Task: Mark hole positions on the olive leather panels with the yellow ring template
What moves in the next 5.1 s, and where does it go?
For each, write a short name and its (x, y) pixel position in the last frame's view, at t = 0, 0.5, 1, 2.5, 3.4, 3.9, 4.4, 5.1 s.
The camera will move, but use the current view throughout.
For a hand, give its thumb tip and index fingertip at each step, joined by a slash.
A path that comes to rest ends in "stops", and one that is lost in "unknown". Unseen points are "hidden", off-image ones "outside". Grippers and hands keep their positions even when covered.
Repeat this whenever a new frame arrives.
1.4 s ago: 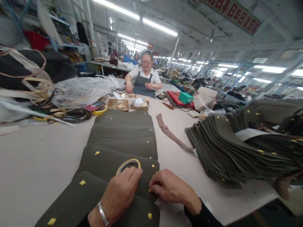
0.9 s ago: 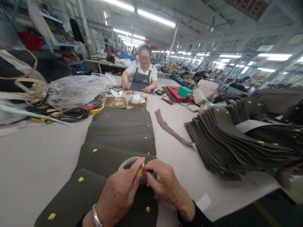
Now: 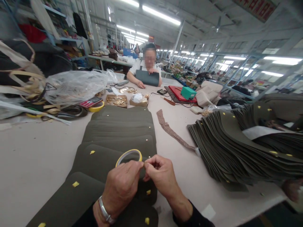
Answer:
yellow tape roll: (129, 161) (126, 154) (124, 156) (122, 162) (124, 156) (128, 157) (126, 158) (122, 164)
olive leather panel: (113, 169) (113, 169) (109, 179) (80, 186) stops
left hand: (141, 170)/(145, 172) (134, 162)/(137, 164) (131, 166)/(136, 167) (131, 166)/(137, 151) (134, 168)/(138, 173) (136, 168)/(139, 170) (133, 169)/(138, 170) (129, 171)/(134, 174)
right hand: (146, 163)/(146, 166) (151, 153)/(151, 156) (151, 158)/(149, 161) (147, 163)/(143, 163) (145, 161)/(143, 164) (149, 152)/(147, 155) (151, 149)/(150, 146) (148, 158)/(145, 161)

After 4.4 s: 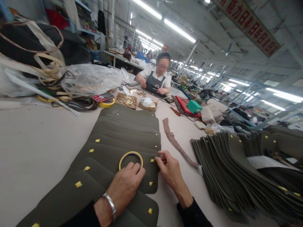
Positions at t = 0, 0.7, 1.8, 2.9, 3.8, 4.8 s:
yellow tape roll: (131, 163) (127, 169) (134, 166) (132, 159) outside hidden
olive leather panel: (90, 209) (90, 209) (90, 209) (90, 209) outside outside
left hand: (136, 176)/(141, 178) (134, 178)/(138, 181) (144, 178)/(146, 184) (142, 170)/(144, 171) outside unknown
right hand: (158, 158)/(157, 155) (153, 167)/(149, 169) (151, 176)/(149, 179) (154, 173)/(153, 175) outside/(131, 211) (165, 188)/(163, 178)

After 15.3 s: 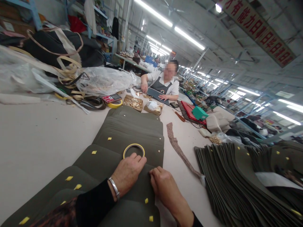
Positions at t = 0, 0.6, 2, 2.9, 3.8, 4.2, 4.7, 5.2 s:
yellow tape roll: (134, 153) (140, 154) (141, 160) (136, 156) (140, 159) (143, 159) (143, 159) (146, 160)
left hand: (138, 164)/(142, 167) (145, 163)/(150, 162) (147, 171)/(151, 175) (142, 166)/(145, 169) (145, 169)/(149, 173) (149, 166)/(156, 153) (148, 169)/(154, 165) (151, 173)/(153, 177)
right hand: (154, 175)/(150, 178) (155, 174)/(150, 173) (161, 162)/(159, 165) (162, 168)/(161, 165) (158, 173)/(153, 174) (162, 167)/(157, 165) (156, 171)/(152, 173) (160, 159)/(159, 163)

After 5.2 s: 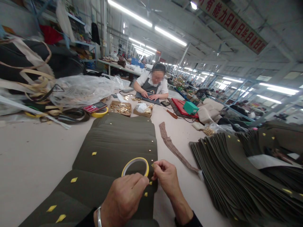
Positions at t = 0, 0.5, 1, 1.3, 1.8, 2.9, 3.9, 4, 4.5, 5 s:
yellow tape roll: (135, 170) (131, 165) (130, 165) (129, 167) (132, 165) (131, 165) (127, 157) (127, 157) (131, 161) (131, 167)
left hand: (142, 183)/(145, 187) (138, 177)/(141, 180) (135, 177)/(140, 180) (136, 178)/(140, 181) (140, 176)/(144, 175) (139, 177)/(140, 183) (135, 165)/(138, 168) (136, 166)/(138, 168) (137, 173)/(140, 175) (138, 173)/(143, 159)
right hand: (152, 165)/(152, 169) (153, 160)/(152, 164) (156, 164)/(153, 165) (153, 161)/(150, 163) (153, 174)/(149, 178) (148, 168)/(147, 172) (156, 159)/(154, 158) (154, 162)/(151, 165) (152, 161)/(150, 163) (148, 174)/(143, 171)

